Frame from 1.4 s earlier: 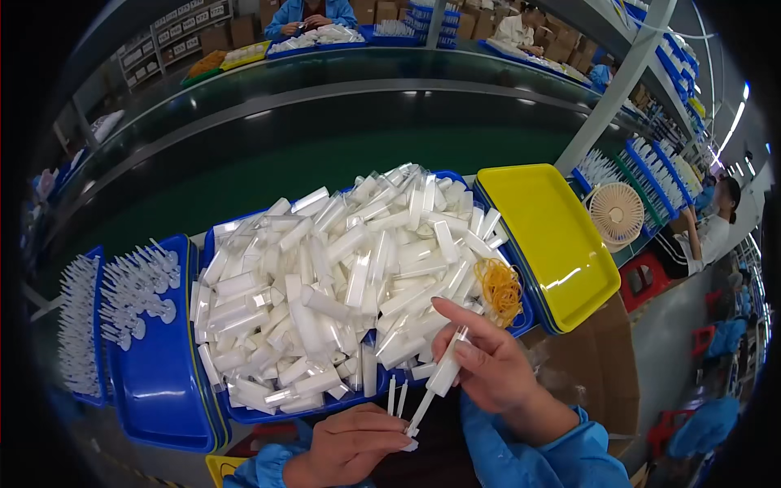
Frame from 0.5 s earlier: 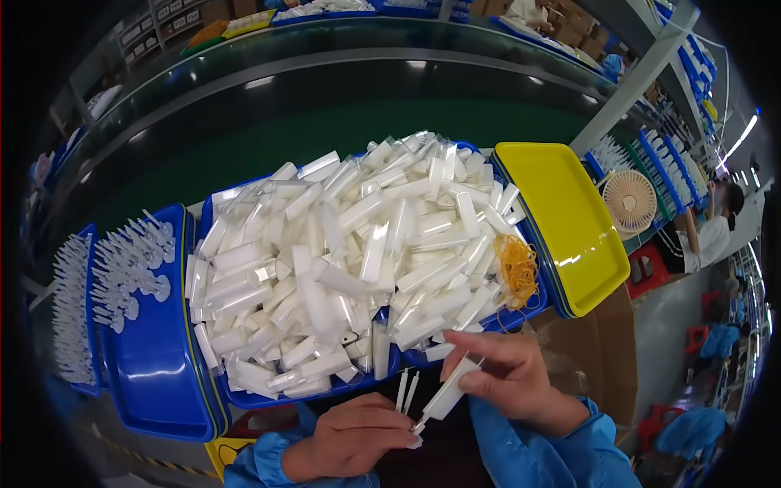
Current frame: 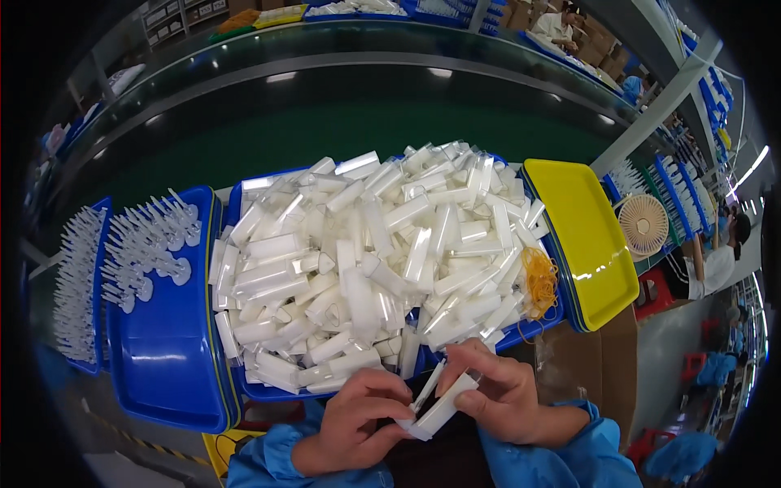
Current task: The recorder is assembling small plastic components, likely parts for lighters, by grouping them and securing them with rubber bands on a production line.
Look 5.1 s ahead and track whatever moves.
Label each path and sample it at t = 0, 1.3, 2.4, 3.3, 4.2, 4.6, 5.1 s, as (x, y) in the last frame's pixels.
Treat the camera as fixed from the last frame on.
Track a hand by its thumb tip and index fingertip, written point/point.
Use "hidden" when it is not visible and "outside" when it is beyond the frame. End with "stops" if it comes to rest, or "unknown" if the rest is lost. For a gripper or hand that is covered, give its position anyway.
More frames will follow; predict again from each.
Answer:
white pronged plastic base: (417, 421) (422, 413) (341, 455) (420, 429) (427, 439) (415, 442) (391, 440)
white wedge-shaped plastic tube: (444, 406) (447, 409) (347, 418) (415, 394) (429, 399) (422, 403) (390, 390)
white wedge-shaped plastic tube: hidden (480, 351) (368, 412) (443, 406) (448, 421) hidden hidden
white wedge-shaped plastic tube: hidden hidden (372, 298) (458, 345) (479, 381) (444, 417) (417, 401)
left hand: (413, 430)/(410, 414) (420, 438)/(432, 442) (354, 445)/(331, 443) (410, 436)/(420, 446) (418, 440)/(426, 454) (418, 441)/(400, 433) (403, 445)/(386, 431)
right hand: (449, 404)/(445, 349) (492, 341)/(470, 291) (402, 345)/(357, 318) (461, 321)/(434, 286) (483, 373)/(468, 320) (446, 414)/(429, 362) (455, 277)/(428, 249)

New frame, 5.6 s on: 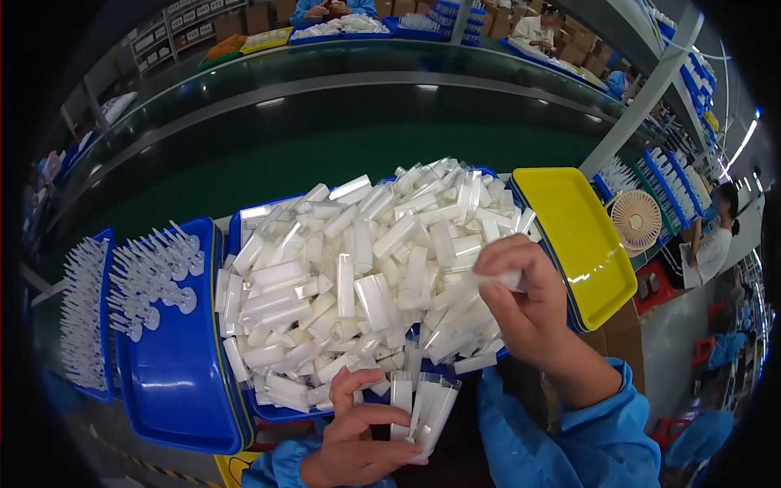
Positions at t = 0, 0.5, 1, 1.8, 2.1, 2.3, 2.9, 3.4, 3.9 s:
white pronged plastic base: (415, 454) (436, 444) (438, 442) (442, 448) hidden hidden hidden hidden hidden
white wedge-shaped plastic tube: (400, 404) (427, 405) (430, 404) (439, 411) hidden hidden hidden hidden hidden
white wedge-shaped plastic tube: (436, 417) (458, 421) (460, 421) hidden hidden hidden hidden hidden hidden
white wedge-shaped plastic tube: (500, 281) (477, 363) (475, 370) (471, 411) (458, 442) (464, 434) (457, 426) (438, 419) (398, 412)
yellow rubber band: hidden hidden hidden hidden hidden hidden (531, 275) (507, 256) (449, 379)
left hand: (425, 462)/(411, 447) (441, 461)/(440, 452) (443, 460)/(442, 448) (444, 468)/(393, 410) outside/(469, 417) (461, 486)/(479, 441) (470, 461)/(460, 439) (465, 435)/(456, 422) (444, 433)/(423, 406)
right hand: (471, 299)/(484, 281) (475, 368)/(459, 318) (479, 359)/(460, 313) (465, 423)/(443, 385) (473, 476)/(460, 465) (500, 398)/(495, 379) (527, 269)/(529, 264) (528, 256)/(530, 252) (475, 380)/(479, 375)

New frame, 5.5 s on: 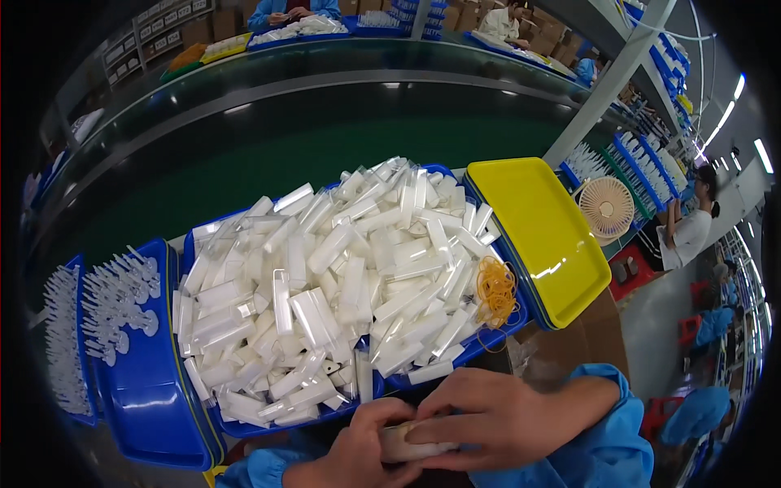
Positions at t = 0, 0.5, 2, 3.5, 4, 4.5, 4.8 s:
white wedge-shaped plastic tube: (415, 442) (492, 175) (487, 171) stops
white pronged plastic base: hidden hidden (230, 458) (403, 434) (372, 443) (369, 435) (386, 428)
white wedge-shaped plastic tube: hidden hidden (410, 261) (445, 386) (395, 419) (390, 415) (411, 419)
white wedge-shaped plastic tube: hidden hidden hidden hidden hidden (383, 240) (408, 368)
left hand: (421, 452)/(400, 409) (184, 437)/(169, 412) (235, 471)/(215, 460) (400, 455)/(404, 456) (379, 452)/(364, 439) (373, 452)/(369, 445) (383, 453)/(388, 454)
right hand: (430, 447)/(416, 425) (491, 173)/(499, 159) (406, 292)/(390, 249) (454, 396)/(439, 326) (415, 379)/(382, 337) (401, 292)/(387, 286) (414, 361)/(400, 359)

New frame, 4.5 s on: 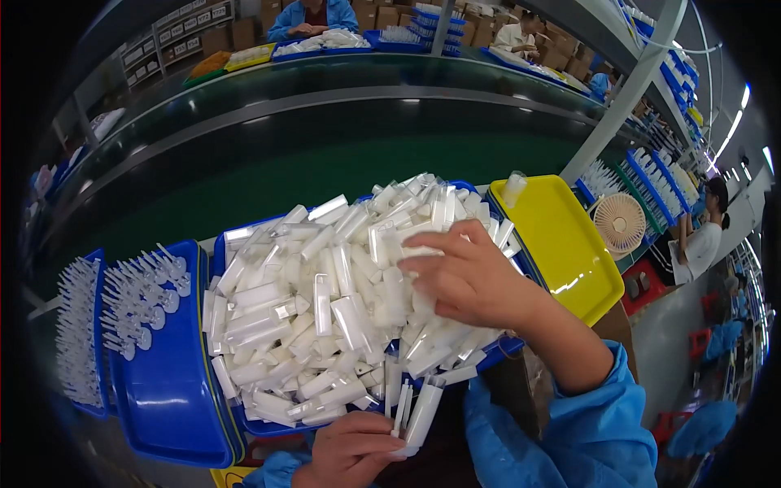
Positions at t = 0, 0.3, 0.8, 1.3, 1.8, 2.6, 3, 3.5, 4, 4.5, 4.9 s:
white pronged plastic base: (400, 433) (417, 426) (420, 429) (427, 443) (406, 460) (388, 447) (410, 437) (417, 444) (409, 467) (391, 452) (418, 443)
white wedge-shaped plastic tube: (422, 414) (442, 418) (446, 427) (447, 454) hidden hidden (419, 410) (421, 411) (414, 429) (378, 410) (401, 409)
white wedge-shaped plastic tube: (421, 250) (443, 369) (465, 372) (470, 427) (424, 448) (410, 416) (438, 423) (440, 427) hidden hidden hidden
white wedge-shaped plastic tube: hidden hidden hidden hidden hidden (407, 231) (446, 360) (456, 382) (431, 439) (411, 414) (441, 420)
white wedge-shaped plastic tube: hidden hidden hidden hidden hidden hidden hidden hidden hidden (403, 268) (434, 358)
left hand: (404, 450)/(400, 443) (413, 451)/(418, 451) (413, 450)/(417, 449) (417, 473)/(423, 470) (406, 461)/(399, 445) (392, 457)/(379, 438) (409, 453)/(412, 452) (413, 456)/(419, 456) (412, 463)/(398, 451) (406, 455)/(394, 448) (429, 463)/(422, 448)
right hand: (435, 299)/(424, 292) (447, 362)/(436, 360) (460, 384)/(446, 374) (479, 432)/(460, 413) (432, 462)/(407, 438) (403, 244)/(406, 221) (452, 348)/(423, 301) (465, 382)/(439, 328) (435, 441)/(406, 395) (403, 286)/(399, 234) (438, 355)/(414, 292)

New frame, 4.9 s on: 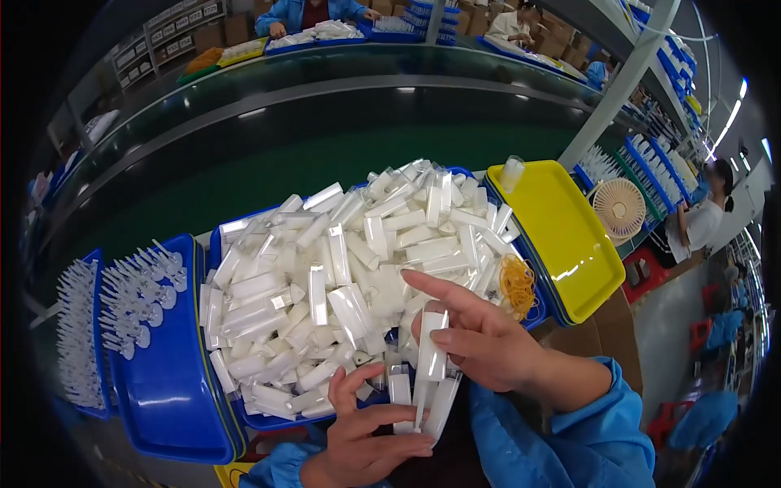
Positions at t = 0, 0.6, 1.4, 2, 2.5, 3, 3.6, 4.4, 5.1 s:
white pronged plastic base: (419, 433) (434, 440) (438, 459) hidden hidden hidden hidden hidden hidden
white wedge-shaped plastic tube: (400, 398) (419, 407) (432, 420) hidden hidden hidden hidden hidden hidden
white wedge-shaped plastic tube: (441, 409) (456, 421) hidden hidden hidden hidden hidden hidden hidden
white wedge-shaped plastic tube: (432, 345) (465, 371) (454, 430) (433, 459) (429, 441) (403, 463) (406, 426) (455, 437) (520, 177)
yellow rubber band: hidden hidden (514, 332) (514, 332) (512, 336) (482, 422) (431, 460) (459, 431) hidden
left hand: (430, 454)/(422, 438) (438, 461)/(439, 450) (449, 460)/(391, 397) outside/(471, 437) (463, 471)/(448, 454) outside/(428, 483) (433, 438)/(364, 348) (450, 459)/(440, 409) (157, 347)/(158, 325)
right hand: (436, 342)/(411, 278) (471, 365)/(447, 312) (460, 430)/(435, 391) (461, 479)/(451, 463) (509, 347)/(511, 335) (490, 415)/(488, 419) outside (478, 441)/(460, 411) (520, 158)/(530, 159)

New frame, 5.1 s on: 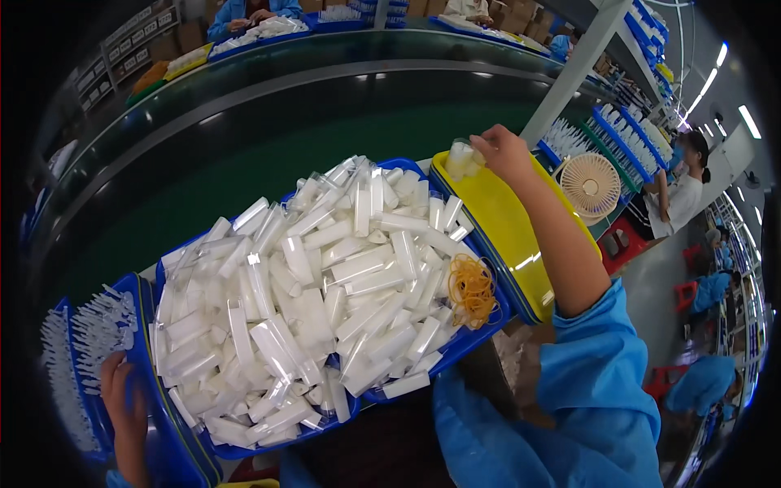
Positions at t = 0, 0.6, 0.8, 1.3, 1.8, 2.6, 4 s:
white pronged plastic base: hidden hidden hidden (215, 476) (377, 454) (385, 474) (352, 452)
white wedge-shaped plastic tube: hidden hidden hidden (380, 292) (401, 387) (408, 455) (366, 428)
left hand: (128, 387)/(124, 366) (120, 329)/(117, 316) (116, 334)/(114, 322) outside/(203, 481) (376, 486)/(380, 485) outside/(384, 479) (361, 462)/(360, 462)
right hand: (472, 140)/(486, 139) (355, 230)/(345, 208) (340, 234)/(325, 221) (379, 327)/(368, 208) (401, 400)/(381, 328) (411, 459)/(380, 411) (339, 277)/(328, 247)

